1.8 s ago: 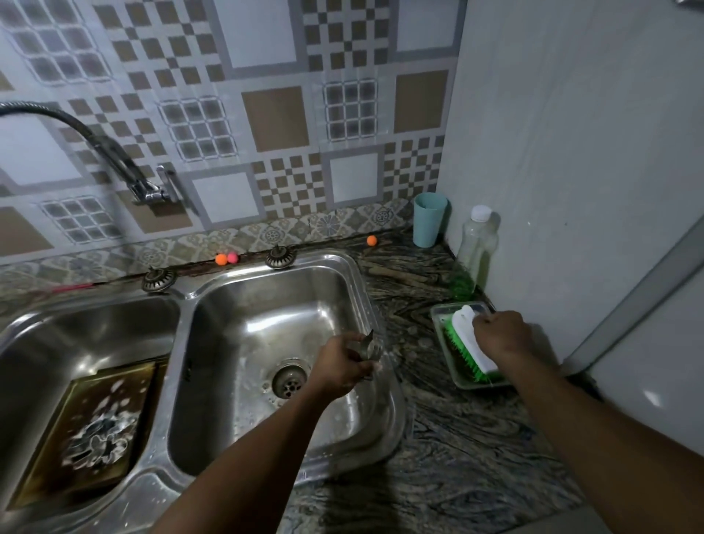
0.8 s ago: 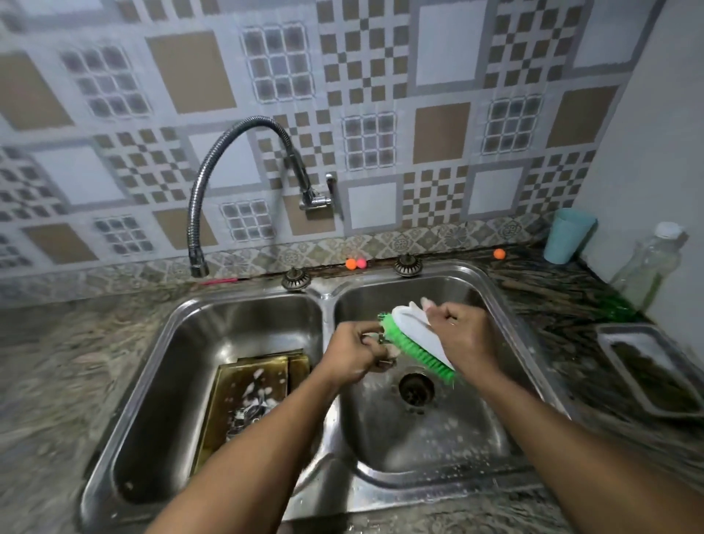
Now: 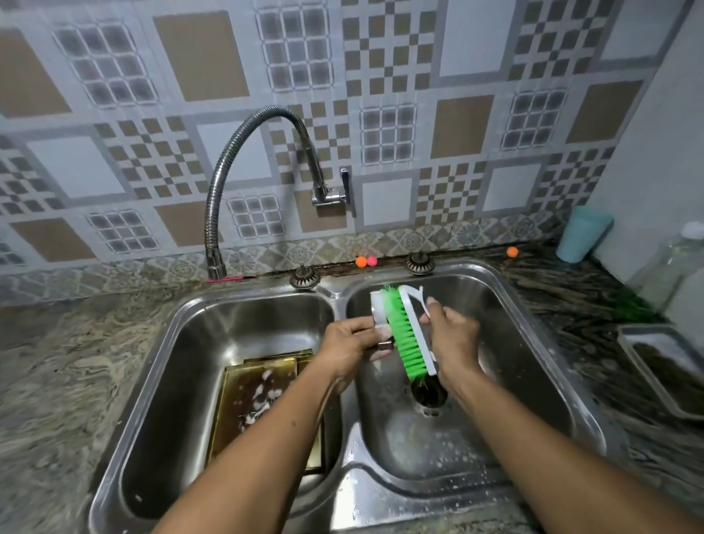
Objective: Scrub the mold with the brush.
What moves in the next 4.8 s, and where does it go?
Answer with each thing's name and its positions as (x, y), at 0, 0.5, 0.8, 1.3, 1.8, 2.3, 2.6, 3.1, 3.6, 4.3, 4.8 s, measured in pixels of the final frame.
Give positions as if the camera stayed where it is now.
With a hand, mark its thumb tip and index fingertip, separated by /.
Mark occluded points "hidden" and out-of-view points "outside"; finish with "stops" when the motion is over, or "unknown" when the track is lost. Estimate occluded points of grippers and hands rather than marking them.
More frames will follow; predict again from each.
white scrub brush with green bristles: (409, 330) (445, 324) (480, 328) (492, 375) (362, 361) (281, 398) (283, 398) (316, 379) (516, 344) (607, 367) (597, 334)
small metal cookie cutter mold: (381, 317) (406, 324) (439, 335) (423, 349) (308, 372) (247, 423) (253, 419) hidden hidden hidden hidden
rounded metal cookie cutter mold: hidden hidden hidden hidden hidden hidden hidden (266, 396) (453, 350) (517, 372) (425, 323)
left hand: (393, 334)/(393, 328) (416, 343)/(418, 338) (449, 356)/(451, 350) (433, 372)/(439, 365) (309, 398)/(308, 388) (240, 437)/(238, 421) (247, 430)/(245, 410) (270, 396)/(266, 379) (460, 349)/(447, 336) (523, 374)/(507, 362) (434, 323)/(421, 315)
right hand: (427, 301)/(418, 322) (456, 294)/(448, 318) (486, 298)/(480, 319) (482, 332)/(482, 358) (375, 317)/(396, 346) (298, 358)/(311, 385) (301, 359)/(310, 385) (328, 356)/(330, 357) (513, 324)/(515, 335) (583, 345)/(603, 364) (472, 300)/(480, 305)

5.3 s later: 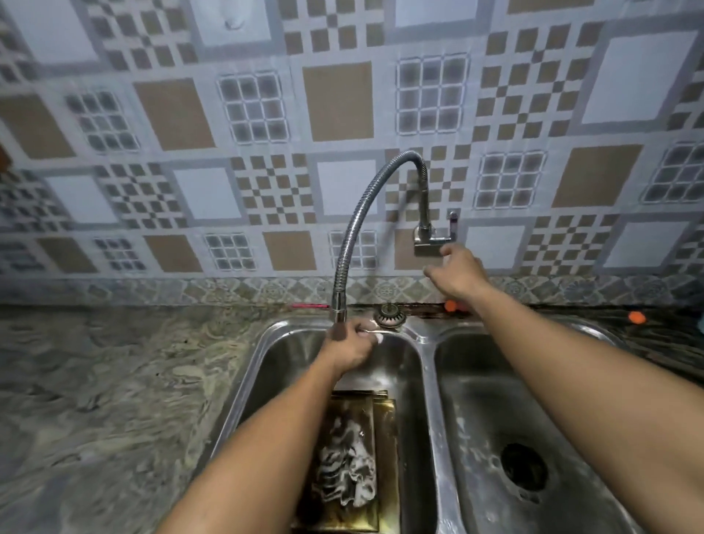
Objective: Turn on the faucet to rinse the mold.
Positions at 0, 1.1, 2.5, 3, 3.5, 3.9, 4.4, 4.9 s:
rounded metal cookie cutter mold: (373, 335) (356, 413) (338, 445) (339, 442) (339, 440) (339, 436) (342, 421) (334, 422)
left hand: (379, 336)/(376, 333) (357, 419)/(362, 416) (334, 478)/(334, 460) (339, 454)/(346, 440) (336, 455)/(345, 448) (333, 435)/(338, 423) (333, 417)/(341, 404) (330, 416)/(337, 405)
right hand: (425, 268)/(440, 250) (405, 348)/(406, 345) (342, 451)/(345, 447) (346, 432)/(348, 438) (335, 438)/(335, 420) (343, 422)/(341, 424) (343, 426)/(342, 428) (328, 398)/(343, 418)

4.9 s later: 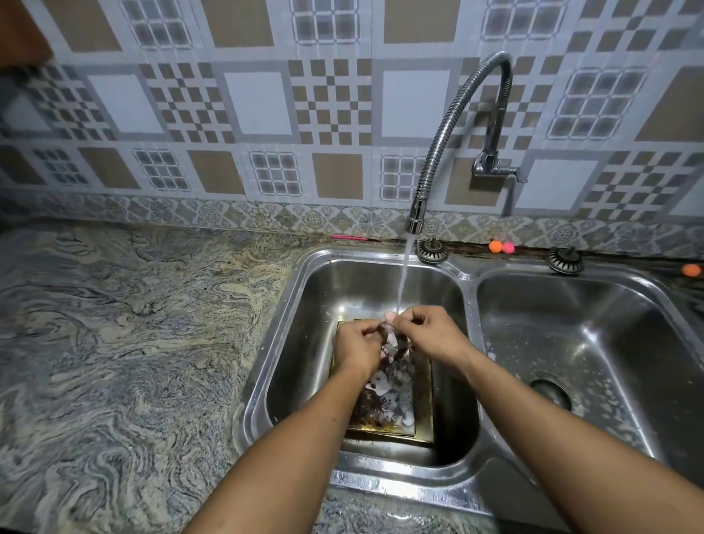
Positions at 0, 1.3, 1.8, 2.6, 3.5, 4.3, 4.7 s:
rounded metal cookie cutter mold: (391, 336) (384, 327) (406, 327) (560, 401) (540, 451) stops
left hand: (380, 335)/(387, 325) (376, 341)/(385, 341) (407, 333)/(402, 325) (540, 400)/(545, 405) (533, 411)/(543, 417) (365, 405)/(375, 405) (372, 374)/(383, 369)
right hand: (387, 313)/(400, 334) (382, 323)/(383, 328) (403, 314)/(414, 319) (570, 385)/(589, 394) (554, 406)/(557, 413) (393, 396)/(388, 396) (391, 355)/(388, 349)

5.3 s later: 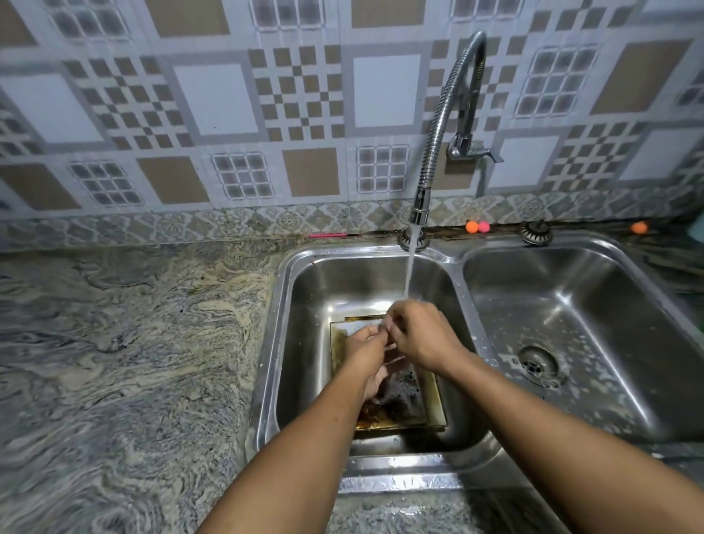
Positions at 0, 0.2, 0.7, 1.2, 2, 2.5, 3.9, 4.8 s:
small metal cookie cutter mold: (388, 333) (387, 327) (395, 333) (409, 320) (393, 312) (409, 331) (552, 410) (546, 412)
left hand: (390, 333)/(397, 329) (397, 329)/(398, 322) (393, 331)/(389, 325) (401, 328)/(405, 322) (387, 311)/(384, 304) (397, 331)/(396, 323) (553, 404)/(547, 406) (368, 372)/(381, 369)
right hand: (389, 323)/(390, 328) (391, 314)/(390, 322) (405, 331)/(405, 331) (420, 324)/(415, 302) (387, 319)/(389, 311) (414, 322)/(415, 323) (570, 406)/(569, 413) (374, 355)/(376, 354)

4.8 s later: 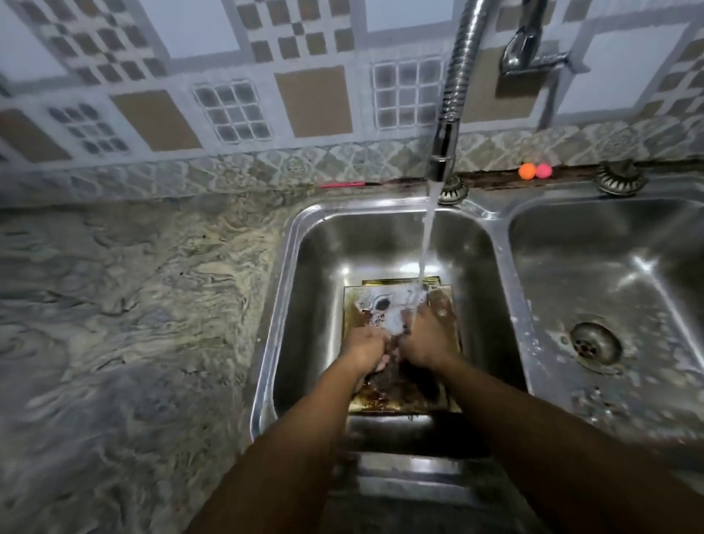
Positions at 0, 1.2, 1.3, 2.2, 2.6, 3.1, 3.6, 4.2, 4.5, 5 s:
small metal cookie cutter mold: hidden (411, 325) (409, 327) (417, 309) (451, 306) (592, 343) (605, 408) (592, 412) stops
left hand: (381, 349)/(395, 347) (400, 331)/(403, 325) (399, 331)/(401, 321) (416, 313)/(408, 307) (449, 310)/(441, 306) (574, 339)/(589, 343) (607, 396)/(606, 401) (497, 323)/(525, 321) (401, 345)/(415, 342) (367, 338)/(373, 340)
right hand: (387, 332)/(392, 329) (392, 341)/(392, 325) (408, 329)/(400, 317) (430, 297)/(418, 302) (464, 298)/(458, 302) (614, 345)/(623, 349) (627, 416)/(625, 416) (550, 317)/(544, 332) (429, 334)/(422, 337) (395, 337)/(400, 335)

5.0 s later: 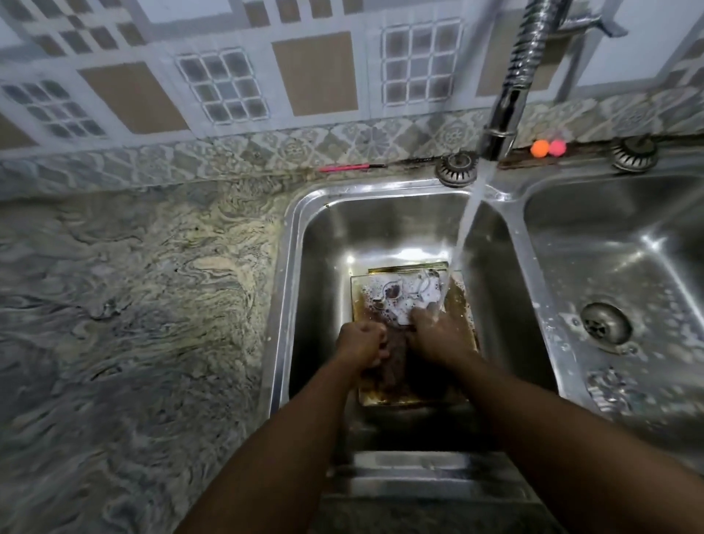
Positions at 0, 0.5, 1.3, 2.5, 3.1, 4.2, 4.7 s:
small metal cookie cutter mold: hidden (419, 337) (443, 314) (547, 301) (634, 387) (613, 387) (613, 387)
left hand: (380, 330)/(387, 331) (407, 334)/(408, 323) (436, 321)/(432, 307) (529, 303)/(530, 302) (626, 369)/(635, 374) (398, 336)/(415, 335) (372, 324)/(378, 325)
right hand: (409, 327)/(413, 324) (427, 350)/(430, 356) (458, 329)/(445, 305) (585, 297)/(573, 287) (647, 379)/(649, 386) (419, 327)/(418, 333) (373, 322)/(387, 303)

